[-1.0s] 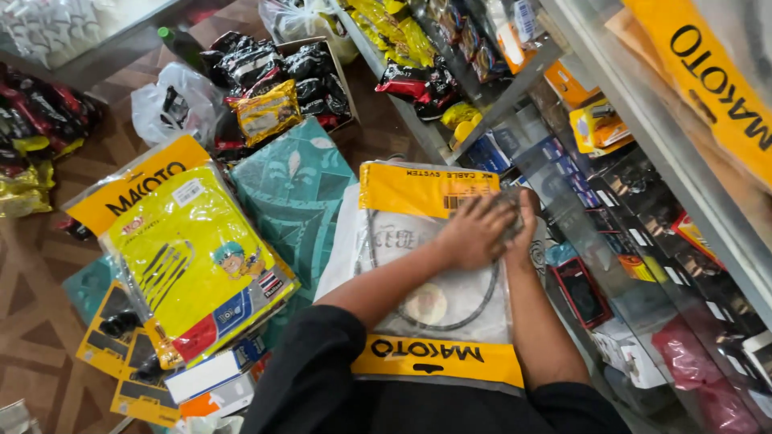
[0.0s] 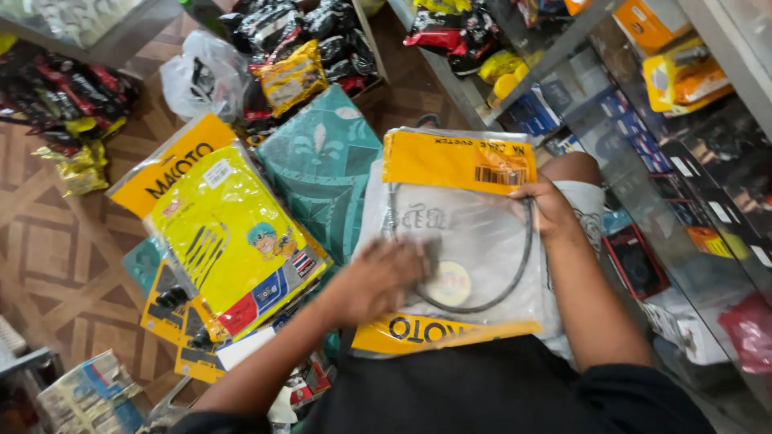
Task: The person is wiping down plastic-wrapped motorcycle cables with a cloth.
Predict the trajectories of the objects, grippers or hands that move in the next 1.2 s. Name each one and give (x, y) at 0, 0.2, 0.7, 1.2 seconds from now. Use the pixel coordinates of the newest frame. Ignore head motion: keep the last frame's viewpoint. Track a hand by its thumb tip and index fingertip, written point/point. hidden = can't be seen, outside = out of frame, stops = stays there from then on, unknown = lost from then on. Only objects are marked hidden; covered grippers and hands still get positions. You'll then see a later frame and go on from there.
small grey wiping cloth: (417, 259) (413, 159) (445, 267) (463, 134)
left hand: (408, 294)/(427, 265) (418, 179)/(417, 150) (450, 315)/(466, 268) (484, 163)/(482, 127)
right hand: (515, 194)/(494, 159) (517, 194)/(497, 156) (515, 179)/(501, 157) (512, 178)/(499, 158)

